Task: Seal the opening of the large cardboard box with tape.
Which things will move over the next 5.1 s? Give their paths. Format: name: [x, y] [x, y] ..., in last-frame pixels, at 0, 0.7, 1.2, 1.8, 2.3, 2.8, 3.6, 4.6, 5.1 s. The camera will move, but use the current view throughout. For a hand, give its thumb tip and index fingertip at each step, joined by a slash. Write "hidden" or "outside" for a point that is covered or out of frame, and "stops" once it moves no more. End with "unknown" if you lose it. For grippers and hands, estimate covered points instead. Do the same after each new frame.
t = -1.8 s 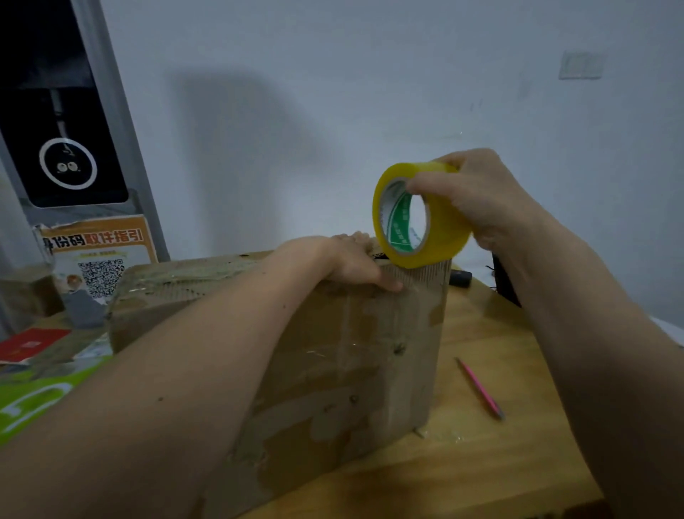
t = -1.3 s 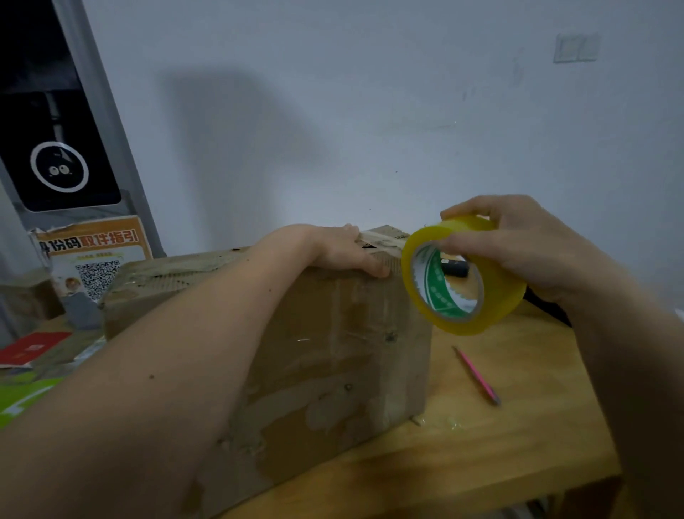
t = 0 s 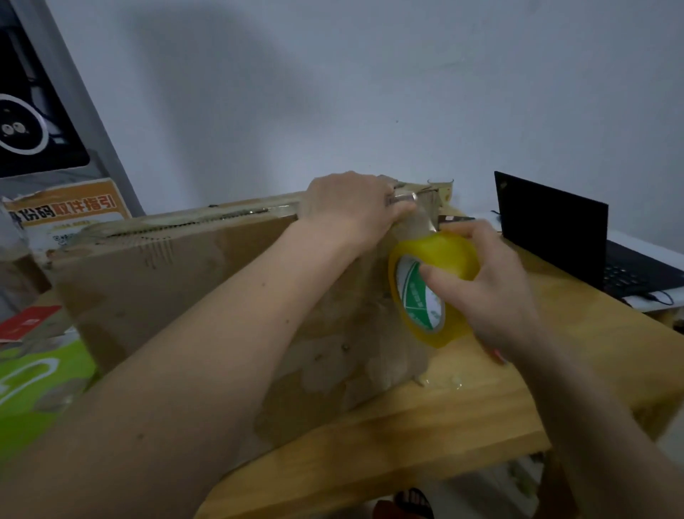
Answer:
large brown cardboard box: [251, 316] [247, 309] [253, 309] [278, 311] [286, 304] [281, 336] [284, 336] [270, 313] [280, 318]
yellow packing tape roll: [435, 288] [441, 350] [435, 370] [438, 372] [428, 287] [363, 248] [399, 277] [420, 381] [423, 378]
pink utility knife: [497, 354] [497, 354] [497, 354] [497, 354] [497, 354] [497, 354] [497, 354] [497, 354] [479, 329]
left hand: [415, 195]/[386, 197] [431, 195]/[380, 196] [422, 220]/[392, 177] [181, 396]/[85, 415] [164, 318]/[138, 377] [397, 305]/[366, 261] [400, 362]/[345, 284] [372, 336]/[385, 284] [383, 338]/[382, 345]
right hand: [420, 267]/[441, 233] [440, 288]/[430, 318] [434, 306]/[442, 315] [417, 306]/[418, 313] [440, 245]/[426, 276] [392, 297]/[397, 278] [386, 271]/[405, 278] [390, 354]/[431, 373] [443, 316]/[446, 341]

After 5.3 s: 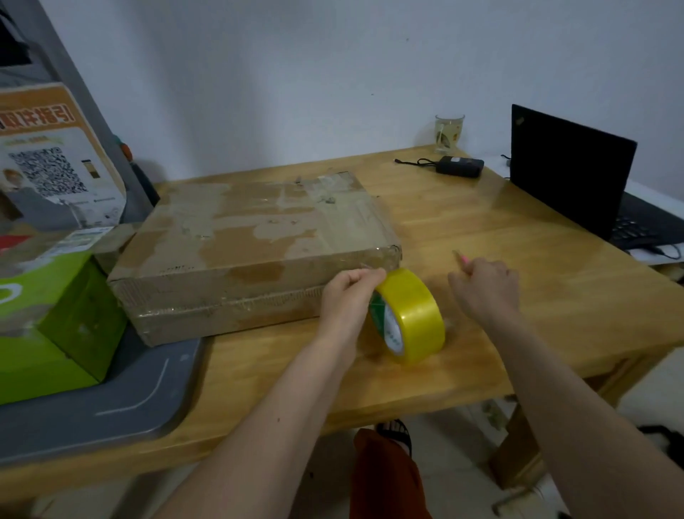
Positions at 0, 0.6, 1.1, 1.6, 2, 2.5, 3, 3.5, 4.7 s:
yellow packing tape roll: [407, 316] [408, 323] [409, 334] [405, 340] [399, 349] [359, 353] [358, 351] [494, 277] [457, 245]
pink utility knife: [470, 266] [453, 250] [423, 273] [443, 262] [464, 282] [458, 298] stops
left hand: [383, 268]/[381, 278] [415, 292]/[399, 286] [407, 295]/[411, 297] [405, 296]/[404, 300] [402, 305]/[402, 304] [353, 307]/[352, 291] [353, 306]/[358, 304] [480, 251]/[469, 226] [454, 264]/[426, 219]
right hand: [452, 273]/[468, 272] [446, 251]/[455, 245] [403, 267]/[396, 266] [413, 258]/[401, 258] [447, 281]/[445, 285] [371, 293]/[363, 293] [332, 363]/[350, 341] [478, 324]/[496, 263] [425, 248]/[405, 235]

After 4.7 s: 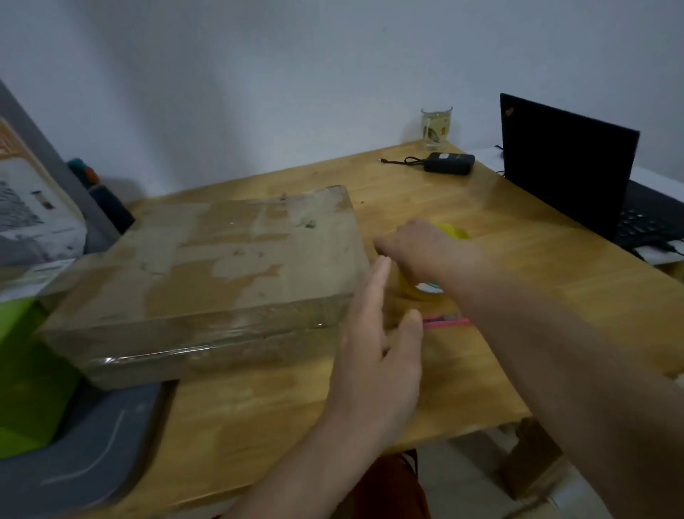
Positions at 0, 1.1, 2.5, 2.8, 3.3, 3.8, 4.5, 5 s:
large brown cardboard box: [219, 280] [219, 280] [243, 281] [225, 286] [253, 284] [248, 282] [197, 228] [186, 232]
left hand: [421, 303]/[391, 246] [299, 315]/[272, 260] [309, 302]/[280, 238] [264, 301]/[247, 248] [220, 228]/[200, 208] [167, 229]/[138, 219] outside/[17, 212] outside
right hand: [406, 264]/[384, 250] [356, 299]/[328, 270] [288, 211]/[299, 199] [241, 262]/[273, 234] [222, 300]/[250, 249] [304, 239]/[336, 215] [421, 173]/[365, 195] [409, 105]/[341, 135]

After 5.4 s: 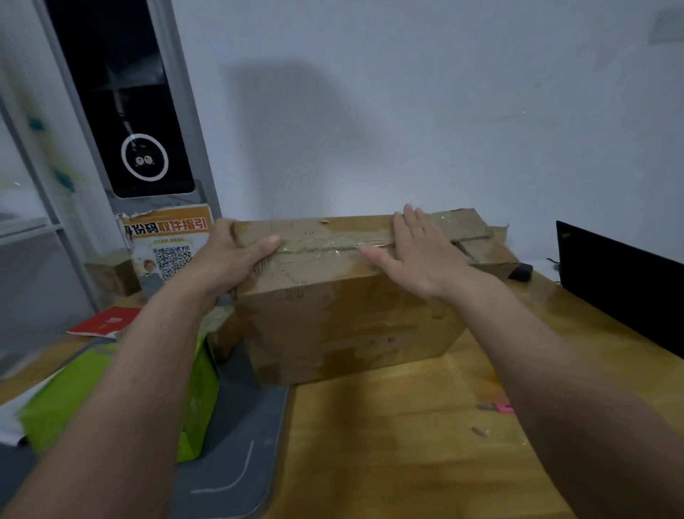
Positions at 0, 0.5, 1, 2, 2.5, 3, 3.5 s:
large brown cardboard box: [363, 294] [361, 294] [355, 341] [356, 358] [362, 358] [357, 359] [352, 361]
left hand: [278, 230]/[246, 222] [258, 219]/[248, 224] [250, 262]/[242, 291] [358, 361]/[332, 315] [363, 360]/[337, 316] [354, 350]/[330, 314] [332, 346]/[307, 316]
right hand: [362, 248]/[396, 211] [304, 263]/[322, 216] [487, 284]/[485, 310] [366, 299]/[385, 280] [366, 304]/[375, 286] [325, 296]/[342, 284] [404, 351]/[421, 334]

